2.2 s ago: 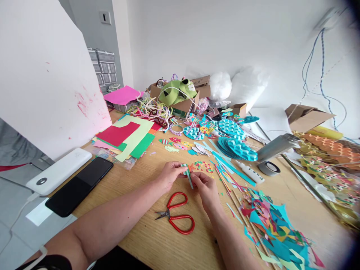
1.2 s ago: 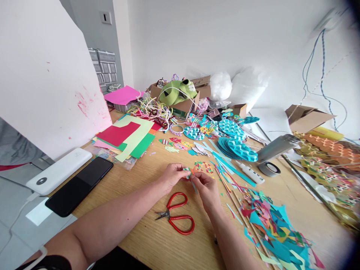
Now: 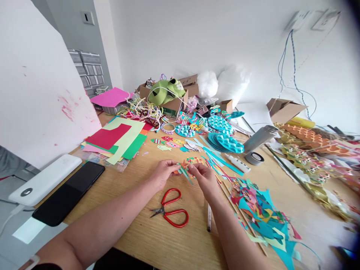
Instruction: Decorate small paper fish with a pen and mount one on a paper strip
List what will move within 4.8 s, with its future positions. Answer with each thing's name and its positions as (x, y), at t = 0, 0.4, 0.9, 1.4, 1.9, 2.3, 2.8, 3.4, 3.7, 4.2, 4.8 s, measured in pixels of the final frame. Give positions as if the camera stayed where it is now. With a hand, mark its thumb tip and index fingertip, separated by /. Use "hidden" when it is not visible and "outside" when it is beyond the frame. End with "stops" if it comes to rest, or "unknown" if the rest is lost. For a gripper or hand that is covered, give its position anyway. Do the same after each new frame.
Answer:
light teal paper strip: (183, 172) (186, 174) (186, 175) (185, 174) (190, 183) (189, 182) (186, 174) stops
right hand: (188, 165)/(187, 171) (212, 169)/(211, 170) (231, 207)/(230, 209) (234, 204)/(236, 208) (194, 174)/(195, 177) (189, 176)/(187, 179) (202, 167)/(201, 170) (187, 174)/(186, 179) stops

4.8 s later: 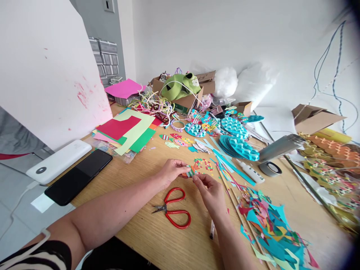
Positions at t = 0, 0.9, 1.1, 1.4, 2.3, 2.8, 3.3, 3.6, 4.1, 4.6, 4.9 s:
left hand: (194, 169)/(191, 170) (195, 170)/(192, 171) (195, 170)/(192, 172) (196, 171)/(193, 172) (197, 174)/(194, 175) (196, 175)/(192, 175) (196, 177)/(193, 177) (195, 177)/(193, 177) (193, 170)/(190, 171) stops
right hand: (193, 176)/(192, 180) (194, 177)/(193, 181) (194, 177)/(193, 181) (194, 176)/(192, 180) (194, 177)/(194, 182) (194, 177)/(194, 183) (194, 177)/(194, 183) (193, 177)/(194, 183) (203, 173)/(203, 169) (198, 175)/(197, 178) (197, 175)/(194, 179)

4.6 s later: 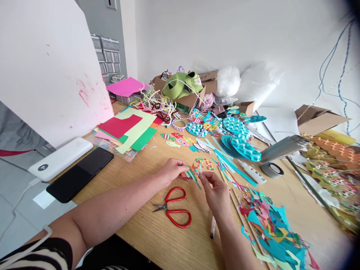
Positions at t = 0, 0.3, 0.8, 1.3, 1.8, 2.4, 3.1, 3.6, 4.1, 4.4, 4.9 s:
light teal paper strip: (195, 178) (195, 180) (193, 179) (193, 179) (193, 179) (193, 180) (194, 181) (196, 184) (196, 186) (196, 186) (193, 179)
second light teal paper strip: (200, 170) (196, 173) (194, 174) stops
right hand: (200, 174)/(198, 177) (198, 175)/(195, 178) (197, 177)/(196, 183) (197, 177)/(196, 184) (197, 177)/(196, 184) (196, 177)/(195, 184) (197, 176)/(194, 179) (195, 177)/(194, 182) stops

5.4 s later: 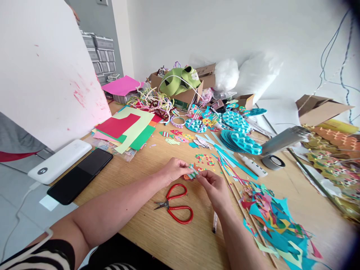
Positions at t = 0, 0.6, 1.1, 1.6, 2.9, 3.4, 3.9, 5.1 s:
left hand: (197, 171)/(195, 175) (199, 172)/(195, 176) (197, 171)/(195, 175) (199, 176)/(196, 176) (200, 181)/(196, 179) (199, 180)/(196, 179) (200, 180)/(196, 179) (198, 176)/(195, 177)

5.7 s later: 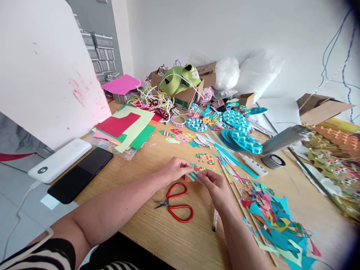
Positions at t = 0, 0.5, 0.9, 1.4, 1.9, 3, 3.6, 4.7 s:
small orange paper fish: (191, 175) (193, 172) (194, 170) (195, 169) (189, 165) (183, 156) (183, 155) (187, 161)
light teal paper strip: (195, 177) (197, 172) (196, 170) (198, 169) (197, 167) (192, 154) (187, 148) (194, 153)
second light teal paper strip: (196, 173) (199, 169) (199, 167) (200, 168) (198, 164) (192, 151) (185, 146) (189, 152)
red-handled scissors: (174, 202) (174, 202) (174, 202) (174, 202) (174, 202) (175, 202) (200, 179) (203, 178)
left hand: (197, 171)/(195, 173) (200, 172)/(196, 175) (200, 174)/(196, 174) (199, 168)/(195, 168) (195, 165)/(192, 163) (187, 155)/(183, 154) (187, 157)/(182, 153) (194, 159)/(190, 161)
right hand: (196, 173)/(196, 179) (200, 170)/(199, 176) (197, 171)/(196, 176) (197, 171)/(196, 176) (220, 163)/(211, 163) (184, 201)/(179, 203) (192, 179)/(191, 175) (194, 175)/(201, 181)

